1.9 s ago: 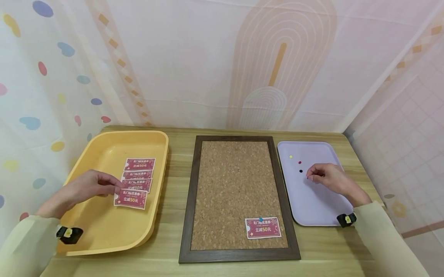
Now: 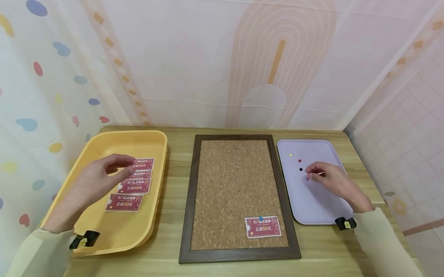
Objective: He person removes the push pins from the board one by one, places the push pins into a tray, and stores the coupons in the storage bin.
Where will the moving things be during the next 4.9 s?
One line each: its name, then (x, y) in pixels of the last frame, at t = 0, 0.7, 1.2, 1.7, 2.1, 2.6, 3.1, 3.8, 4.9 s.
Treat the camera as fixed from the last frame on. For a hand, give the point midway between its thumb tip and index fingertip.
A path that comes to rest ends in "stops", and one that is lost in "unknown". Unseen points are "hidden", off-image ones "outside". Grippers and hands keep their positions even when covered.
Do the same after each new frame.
left hand: (127, 165) (187, 173) (221, 188) (236, 202) (239, 209) (239, 218) (238, 221) stops
right hand: (296, 174) (287, 180) (282, 187) (271, 196) (264, 202) (257, 207) (251, 214) stops

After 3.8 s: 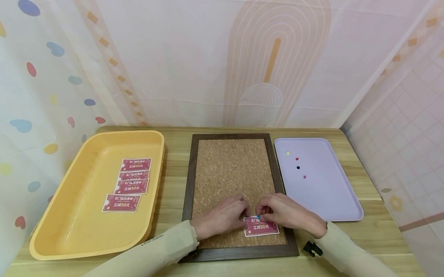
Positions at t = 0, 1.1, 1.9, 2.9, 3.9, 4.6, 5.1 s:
red paper coupon: (261, 225) (261, 225) (261, 225) (261, 226) (258, 223) (249, 219) (238, 206)
left hand: (236, 220) (238, 221) (237, 221) (238, 220) (237, 213) (228, 206) (216, 195)
right hand: (249, 216) (250, 216) (250, 216) (250, 219) (252, 205) (255, 196) (262, 188)

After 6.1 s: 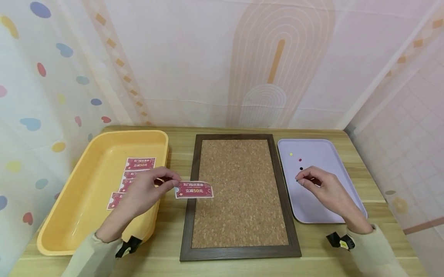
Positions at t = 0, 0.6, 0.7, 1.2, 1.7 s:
red paper coupon: (194, 190) (165, 189) (161, 190) (145, 194) (135, 200)
blue push pin: (297, 181) (303, 178) (305, 179) (308, 180) (310, 182)
left hand: (170, 181) (142, 182) (137, 182) (122, 184) (116, 188)
right hand: (287, 180) (293, 177) (294, 178) (298, 178) (299, 181)

